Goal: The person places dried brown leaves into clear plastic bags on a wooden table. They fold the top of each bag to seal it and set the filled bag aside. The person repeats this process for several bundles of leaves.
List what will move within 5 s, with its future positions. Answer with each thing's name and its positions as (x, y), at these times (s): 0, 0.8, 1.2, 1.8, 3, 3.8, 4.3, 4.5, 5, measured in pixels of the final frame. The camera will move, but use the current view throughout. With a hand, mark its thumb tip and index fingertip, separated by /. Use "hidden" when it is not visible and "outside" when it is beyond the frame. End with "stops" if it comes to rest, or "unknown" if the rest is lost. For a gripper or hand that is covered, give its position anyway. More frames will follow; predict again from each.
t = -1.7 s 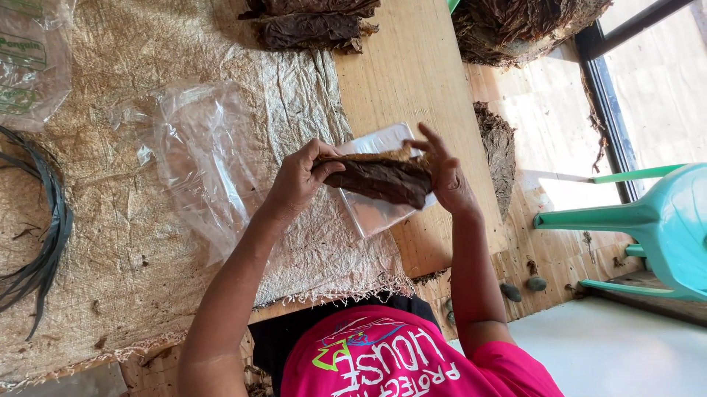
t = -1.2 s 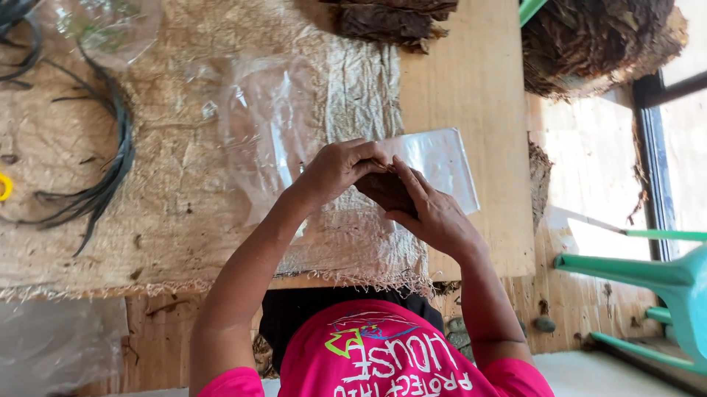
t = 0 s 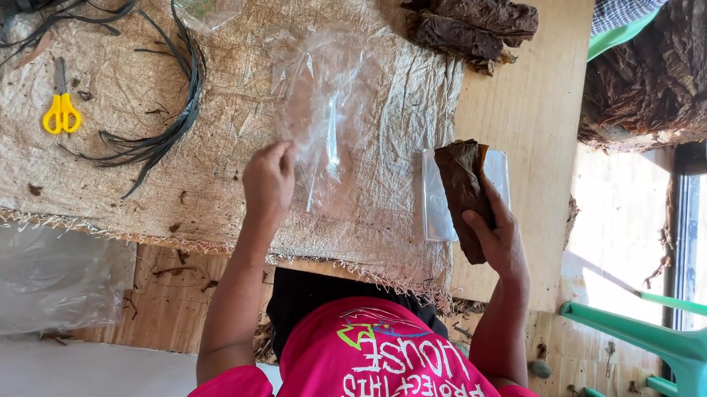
rolled bundle of dried brown leaves: (467, 200) (485, 164) (469, 175) (463, 185) (457, 205) (432, 209) (422, 197) (421, 188) (422, 174)
clear plastic bag: (323, 112) (419, 165) (419, 169) (417, 178) (431, 169) (417, 146) (416, 133) (423, 161) (437, 184)
left hand: (292, 153)/(291, 152) (449, 201)/(431, 203) (432, 197)/(428, 196) (447, 244)/(428, 237) (403, 188)/(442, 143) (421, 217)/(463, 208) (426, 238)/(463, 230) (426, 243)/(459, 234) (439, 307)/(480, 293)
right hand: (461, 213)/(479, 177) (441, 232)/(461, 183) (457, 193)/(454, 189) (450, 219)/(446, 212) (456, 247)/(450, 241) (441, 225)/(438, 199) (436, 213)/(440, 212) (435, 202)/(437, 194) (425, 193)/(430, 165)

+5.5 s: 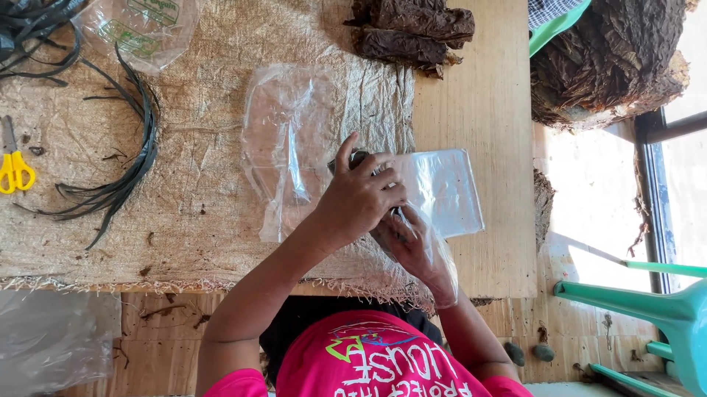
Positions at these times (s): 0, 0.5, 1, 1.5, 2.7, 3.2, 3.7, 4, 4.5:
rolled bundle of dried brown leaves: (373, 204) (399, 196) (376, 216) (366, 194) (384, 195) (376, 199) (341, 158) (325, 146) (373, 161)
clear plastic bag: (403, 215) (419, 212) (393, 214) (390, 206) (397, 205) (395, 212) (359, 170) (339, 154) (383, 170)
left hand: (405, 199)/(398, 195) (361, 156)/(340, 125) (360, 157)/(345, 143) (433, 230)/(428, 221) (373, 194)/(352, 173) (387, 200)/(372, 184) (349, 161)/(348, 160) (329, 147)/(325, 142) (364, 152)/(371, 152)
right hand: (376, 226)/(369, 215) (400, 216)/(401, 198) (384, 229)/(381, 217) (408, 220)/(407, 216) (388, 215)/(389, 191) (385, 214)/(383, 194) (390, 217)/(412, 161) (409, 225)/(437, 167) (445, 176)/(456, 142)

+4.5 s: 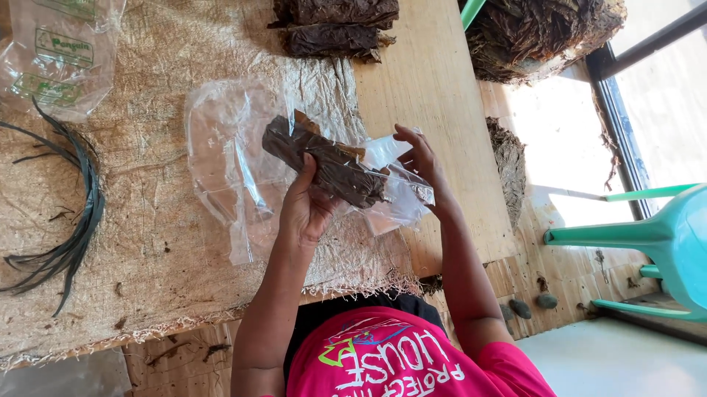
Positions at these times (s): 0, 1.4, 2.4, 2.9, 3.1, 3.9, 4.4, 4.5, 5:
rolled bundle of dried brown leaves: (325, 162) (297, 147) hidden hidden hidden (417, 327) (439, 324) (443, 328) (448, 351)
clear plastic bag: (337, 169) (302, 143) (416, 235) (404, 262) (383, 241) (416, 324) (438, 321) (444, 327) (448, 350)
left hand: (313, 155)/(321, 153) (303, 153)/(294, 140) (417, 270)/(416, 186) (381, 220)/(384, 210) (363, 220)/(363, 209) (418, 283)/(436, 285) (430, 295)/(429, 260) (429, 295)/(421, 283) (414, 332)/(415, 321)
right hand: (398, 161)/(402, 125) (379, 213)/(377, 205) (422, 234)/(407, 230) (365, 215)/(364, 203) (397, 220)/(393, 186) (410, 297)/(407, 273) (440, 303)/(435, 292) (454, 306)/(442, 298) (469, 321)/(444, 319)

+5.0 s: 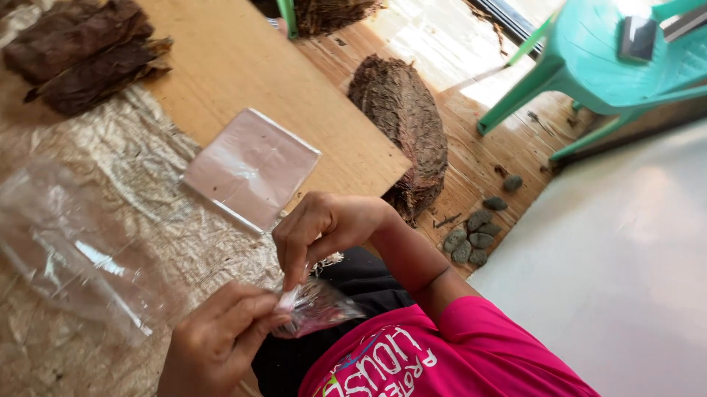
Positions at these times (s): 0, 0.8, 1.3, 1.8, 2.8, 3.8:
rolled bundle of dried brown leaves: (315, 310) (235, 138) (197, 163) (239, 333) (250, 294) (255, 303)
clear plastic bag: (315, 309) (237, 134) (195, 158) (239, 333) (248, 295) (252, 306)
left hand: (282, 312)/(277, 301) (197, 203)/(209, 212) (200, 209)/(205, 215) (216, 261)/(218, 262) (218, 250)/(218, 250) (226, 249)/(228, 249)
right hand: (299, 271)/(285, 284) (228, 203)/(238, 206) (214, 221)/(209, 222) (204, 276)/(204, 284) (227, 236)/(225, 236) (240, 244)/(242, 237)

